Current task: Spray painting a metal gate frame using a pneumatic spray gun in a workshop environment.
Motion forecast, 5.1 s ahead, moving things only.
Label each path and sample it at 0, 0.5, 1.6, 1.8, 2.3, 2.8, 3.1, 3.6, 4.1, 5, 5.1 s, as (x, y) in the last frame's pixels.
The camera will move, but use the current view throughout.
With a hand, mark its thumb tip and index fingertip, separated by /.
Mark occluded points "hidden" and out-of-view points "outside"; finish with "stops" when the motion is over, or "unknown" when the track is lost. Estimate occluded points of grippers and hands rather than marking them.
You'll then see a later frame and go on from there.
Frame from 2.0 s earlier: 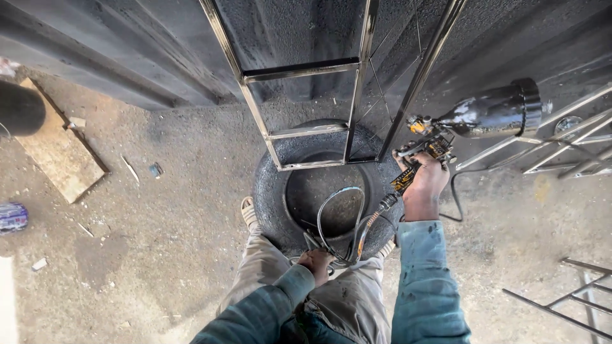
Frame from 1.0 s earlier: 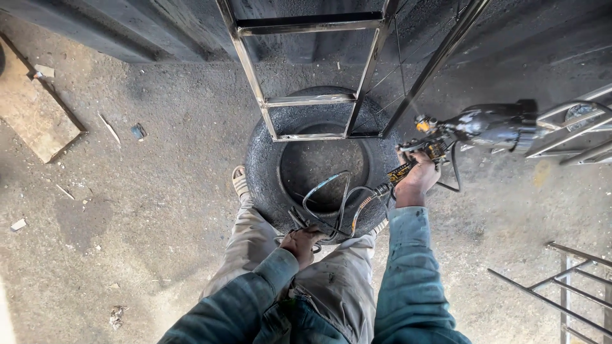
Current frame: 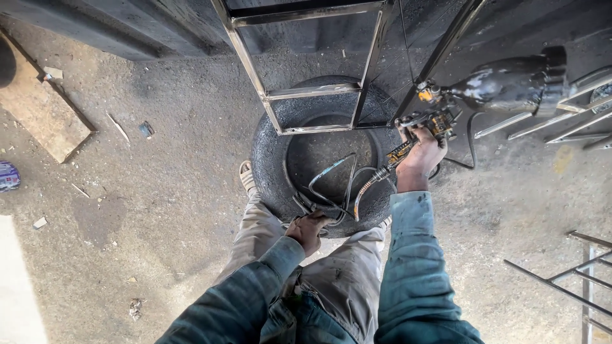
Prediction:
paint spray gun with cup: (459, 101) (418, 127) (367, 115) (350, 125) (352, 125) (341, 135) (350, 118) (370, 58) outside (411, 42) (417, 14)
black air hose: (331, 205) (324, 213) (331, 209) (327, 209) (326, 215) (323, 214) (330, 209) (345, 202) (357, 198) stops
left hand: (319, 233)/(333, 224) (310, 239)/(325, 233) (314, 234)/(332, 227) (306, 234)/(323, 228) (308, 238)/(323, 231) (306, 238)/(321, 232) (308, 233)/(324, 227) (318, 230)/(340, 217) (330, 230)/(351, 213) (325, 223)/(346, 209) (325, 222)/(347, 208)
right hand: (419, 130)/(431, 117) (390, 152)/(394, 146) (373, 160)/(385, 135) (366, 167)/(373, 139) (369, 167)/(374, 144) (364, 170)/(367, 154) (375, 159)/(379, 131) (406, 118)/(417, 70) (460, 59)/outside (447, 109)/(464, 58) (462, 96)/(480, 38)

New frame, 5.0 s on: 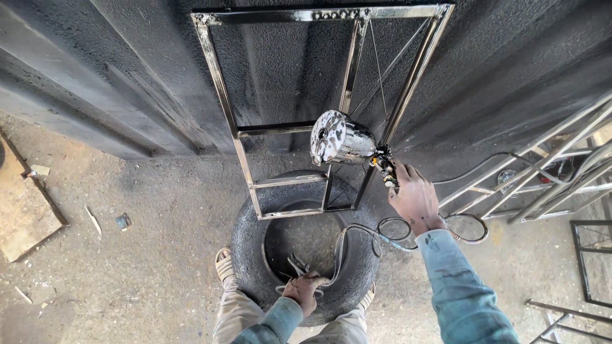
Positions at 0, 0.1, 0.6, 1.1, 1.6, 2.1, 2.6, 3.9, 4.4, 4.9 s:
paint spray gun with cup: (361, 148) (362, 133) (393, 87) (300, 160) (223, 140) (248, 95) (267, 120) (267, 99) (287, 110) (329, 60)
black air hose: (335, 268) (335, 267) (328, 255) (275, 276) (323, 302) (273, 241) (263, 224) (261, 235) (262, 219) (287, 206)
left hand: (310, 296)/(328, 281) (309, 295)/(328, 279) (303, 287)/(323, 283) (265, 297)/(277, 297) (279, 308)/(268, 302) (260, 268)/(263, 268) (254, 249)/(246, 248) (252, 259)/(252, 270) (255, 244)/(257, 253) (271, 226)/(275, 233)
right hand: (392, 189)/(395, 157) (399, 179)/(401, 146) (377, 164)/(367, 155) (275, 234)/(300, 194) (254, 207)/(269, 161) (264, 157)/(280, 113) (268, 180)/(289, 143) (268, 152)/(290, 118) (280, 172)/(300, 136) (328, 122)/(352, 87)

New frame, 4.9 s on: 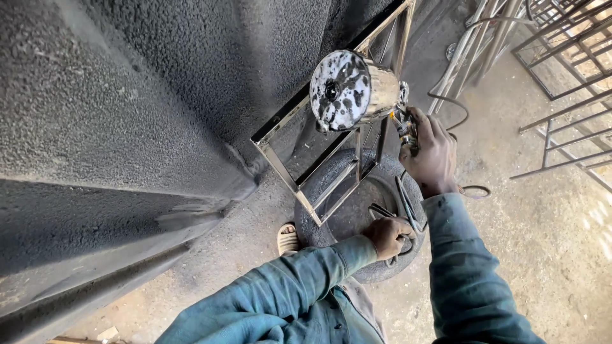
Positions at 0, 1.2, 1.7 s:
paint spray gun with cup: (373, 99) (383, 107) (380, 99)
black air hose: (402, 216) (389, 217) (384, 221)
left hand: (405, 238)/(413, 240) (392, 241)/(398, 245) (385, 241)/(392, 245)
right hand: (408, 145)/(412, 110) (395, 147)/(403, 117) (395, 137)/(406, 109)

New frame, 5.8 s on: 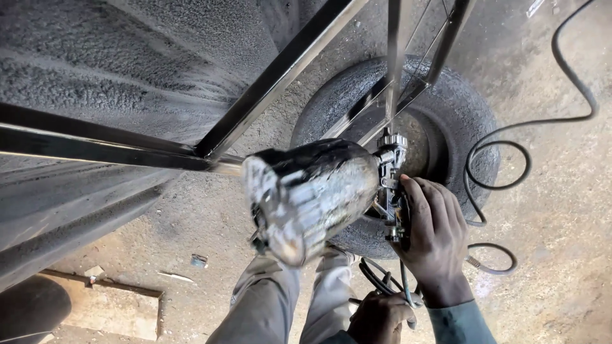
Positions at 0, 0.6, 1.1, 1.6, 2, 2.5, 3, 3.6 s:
paint spray gun with cup: (344, 189) (331, 214) (411, 180) (421, 167) (367, 185) (429, 136) (412, 161) (450, 183)
black air hose: hidden hidden (390, 297) (416, 312) (399, 310) (398, 302) (396, 304) (387, 300)
right hand: (406, 210)/(406, 178) (382, 252)/(379, 206) (412, 257)/(413, 216) (436, 246)/(427, 230) (389, 266)/(374, 210) (439, 216)/(442, 216) (411, 238)/(410, 233) (410, 252)/(410, 245)

